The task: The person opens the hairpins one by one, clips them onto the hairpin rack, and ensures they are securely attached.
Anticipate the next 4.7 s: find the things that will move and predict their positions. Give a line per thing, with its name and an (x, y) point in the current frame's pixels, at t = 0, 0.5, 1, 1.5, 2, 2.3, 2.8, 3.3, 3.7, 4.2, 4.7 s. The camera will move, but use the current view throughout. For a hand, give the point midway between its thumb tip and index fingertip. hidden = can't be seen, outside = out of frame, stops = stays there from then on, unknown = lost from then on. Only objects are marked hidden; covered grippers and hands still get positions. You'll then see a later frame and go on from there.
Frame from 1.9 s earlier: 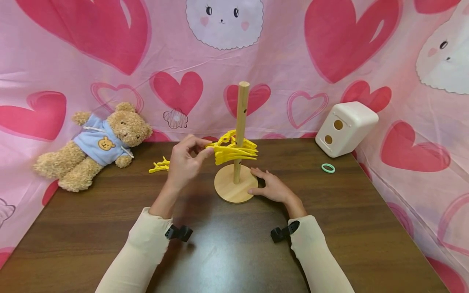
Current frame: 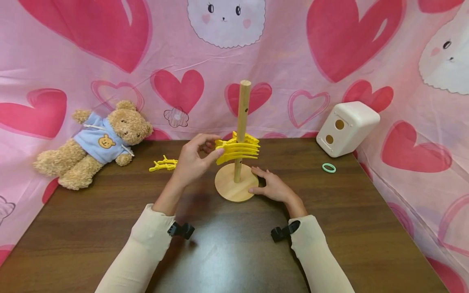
left hand: (221, 146) (210, 147) (185, 149) (166, 153) (154, 157) (153, 160) (153, 165) (156, 167) (153, 170) (154, 169) (153, 163)

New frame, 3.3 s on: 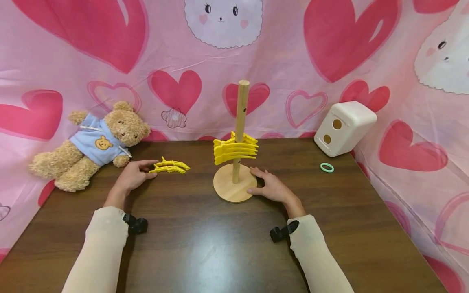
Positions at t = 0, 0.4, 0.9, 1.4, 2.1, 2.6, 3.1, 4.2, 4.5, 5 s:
yellow hair clip: (167, 168) (167, 169) (168, 169) (169, 163) (176, 157) (180, 156) (187, 138) (223, 134) (229, 136) (235, 138)
left hand: (154, 168) (151, 171) (152, 170) (151, 164) (159, 163) (163, 159) (168, 144) (206, 141) (213, 140) (220, 142)

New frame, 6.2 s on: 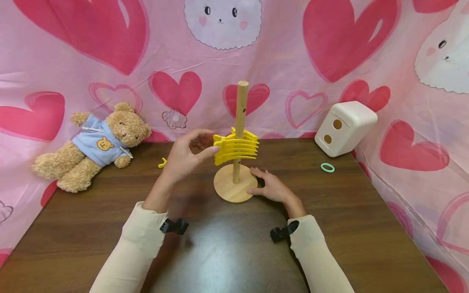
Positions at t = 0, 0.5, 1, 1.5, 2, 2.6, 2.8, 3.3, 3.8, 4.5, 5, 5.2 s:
yellow hair clip: (163, 164) (163, 164) (163, 164) (163, 164) (163, 164) (163, 164) (176, 163) (180, 160) (185, 144) (196, 127) (209, 127) (215, 126)
left hand: (216, 142) (189, 144) (165, 148) (164, 153) (165, 158) (166, 162) (163, 164) (165, 164) (172, 151) (175, 134) (185, 133) (192, 132)

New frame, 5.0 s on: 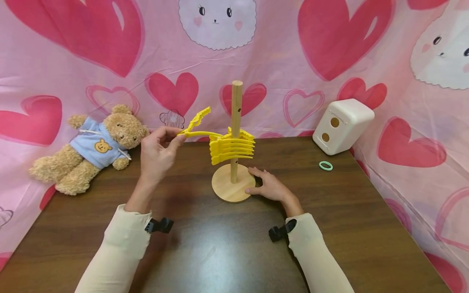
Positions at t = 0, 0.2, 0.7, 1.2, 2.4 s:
yellow hair clip: (199, 127) (205, 127) (219, 128) (228, 131) (232, 134)
left hand: (182, 133) (188, 132) (205, 135) (214, 135) (217, 136)

